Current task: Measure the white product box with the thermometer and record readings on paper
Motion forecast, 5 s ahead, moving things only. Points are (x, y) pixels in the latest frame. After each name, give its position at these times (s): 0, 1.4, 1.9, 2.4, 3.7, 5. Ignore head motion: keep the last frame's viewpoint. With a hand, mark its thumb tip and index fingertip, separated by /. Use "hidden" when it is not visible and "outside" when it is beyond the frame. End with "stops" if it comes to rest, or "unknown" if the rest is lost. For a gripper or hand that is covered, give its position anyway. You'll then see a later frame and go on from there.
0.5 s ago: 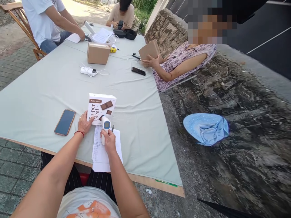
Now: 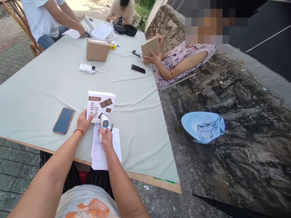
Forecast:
white and blue infrared thermometer: (104, 124) (134, 137) (131, 135) (134, 140) stops
black pen: (112, 128) (112, 128) (112, 128) (111, 135) (110, 131) (119, 128)
left hand: (93, 115)/(90, 111) (93, 112)/(89, 108) (94, 116)/(85, 105) (90, 113)/(80, 105) (100, 124)/(88, 105) (98, 122)/(85, 102)
right hand: (100, 127)/(100, 129) (126, 139)/(124, 140) (127, 138)/(131, 137) (115, 132)/(110, 128) (105, 128)/(104, 128) (107, 125)/(106, 125)

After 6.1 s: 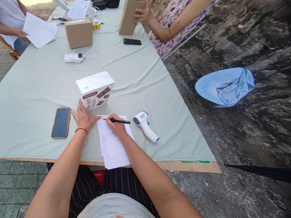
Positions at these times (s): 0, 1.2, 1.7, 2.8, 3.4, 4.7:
white Super Meal product box: (95, 91) (95, 91) (95, 91) (97, 91) (96, 93) (100, 97)
white and blue infrared thermometer: (145, 125) (145, 125) (145, 125) (145, 125) (145, 125) (112, 99)
black pen: (117, 121) (118, 121) (119, 121) (119, 121) (120, 124) (111, 133)
left hand: (98, 117)/(79, 99) (98, 117)/(79, 99) (99, 117)/(79, 99) (94, 110)/(78, 96) (86, 104)/(84, 101) (92, 107)/(88, 104)
right hand: (108, 120)/(109, 122) (109, 120)/(110, 122) (109, 119)/(110, 121) (109, 120)/(111, 122) (114, 114)/(111, 111) (111, 103)/(111, 105)

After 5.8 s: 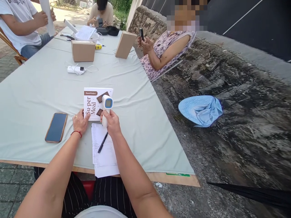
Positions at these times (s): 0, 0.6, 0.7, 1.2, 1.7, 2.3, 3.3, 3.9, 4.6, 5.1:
white Super Meal product box: (97, 104) (89, 100) (88, 99) (89, 99) (92, 100) (94, 101) stops
white and blue infrared thermometer: (107, 107) (126, 127) (129, 129) (129, 127) (124, 131) (114, 139) stops
black pen: (103, 142) (103, 142) (103, 142) (103, 142) (103, 142) (116, 131) (112, 130) stops
left hand: (88, 113)/(86, 110) (87, 114)/(76, 106) (87, 113)/(76, 105) (87, 114)/(75, 105) (89, 116)/(75, 106) stops
right hand: (103, 110)/(103, 113) (118, 132)/(117, 135) (120, 134)/(119, 137) (121, 133)/(123, 130) (120, 134)/(123, 129) (108, 133)/(109, 133) (102, 130)/(102, 130) stops

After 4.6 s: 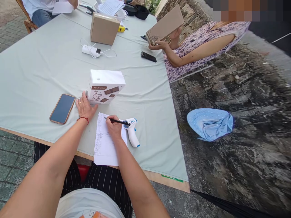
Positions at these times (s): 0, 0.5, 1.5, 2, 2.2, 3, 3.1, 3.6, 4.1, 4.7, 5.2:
white and blue infrared thermometer: (132, 131) (132, 131) (132, 131) (132, 131) (132, 131) (132, 131) (132, 131) (132, 131) (132, 127) (126, 92) (124, 92)
black pen: (118, 121) (118, 121) (118, 121) (120, 122) (119, 122) (124, 121) (123, 122) (107, 124) (109, 128) stops
left hand: (96, 105)/(85, 90) (96, 105)/(85, 90) (96, 105)/(85, 90) (96, 105)/(85, 90) (96, 105)/(85, 90) (98, 104)/(85, 88) (99, 103)/(85, 88) (91, 97)/(86, 92) (90, 97)/(89, 94) stops
right hand: (108, 119)/(107, 120) (108, 119)/(107, 120) (109, 119)/(108, 120) (109, 119)/(109, 120) (109, 119)/(109, 120) (111, 118)/(111, 118) (112, 117)/(111, 116) (112, 121)/(108, 114) (127, 131)/(132, 128) (116, 98)/(113, 102) (115, 96)/(111, 101)

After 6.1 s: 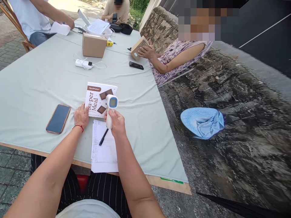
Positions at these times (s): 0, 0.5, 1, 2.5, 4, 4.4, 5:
white and blue infrared thermometer: (111, 107) (126, 127) (128, 129) (127, 135) stops
black pen: (104, 136) (104, 136) (104, 136) (104, 128) (112, 128) stops
left hand: (86, 106)/(86, 104) (86, 105)/(86, 103) (90, 105)/(86, 103) (92, 111)/(83, 101) (99, 123)/(84, 102) stops
right hand: (109, 109)/(107, 114) (121, 132)/(119, 135) (124, 135)/(120, 135) (110, 128)/(108, 128) (102, 127)/(102, 128) stops

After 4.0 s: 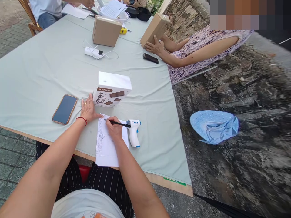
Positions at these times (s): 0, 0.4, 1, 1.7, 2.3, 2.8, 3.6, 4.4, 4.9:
white Super Meal product box: (112, 89) (112, 89) (112, 89) (112, 89) (112, 89) (112, 89) (112, 91) (107, 93) (109, 96)
white and blue infrared thermometer: (134, 131) (134, 131) (134, 131) (134, 131) (134, 131) (134, 131) (134, 131) (132, 127) (130, 105)
black pen: (118, 123) (119, 123) (118, 123) (119, 123) (119, 123) (120, 123) (120, 128) (112, 133) (112, 133)
left hand: (104, 117)/(91, 93) (104, 117)/(91, 93) (104, 117)/(91, 93) (105, 117)/(91, 93) (104, 117)/(91, 92) (104, 117)/(92, 93) (100, 106)/(91, 88) (94, 97)/(95, 98) (96, 100)/(96, 100)
right hand: (108, 121)/(107, 122) (108, 121)/(108, 122) (108, 121)/(108, 122) (109, 121)/(108, 122) (109, 121)/(108, 122) (109, 121)/(109, 122) (114, 117)/(111, 115) (125, 131)/(136, 125) (126, 110)/(123, 109)

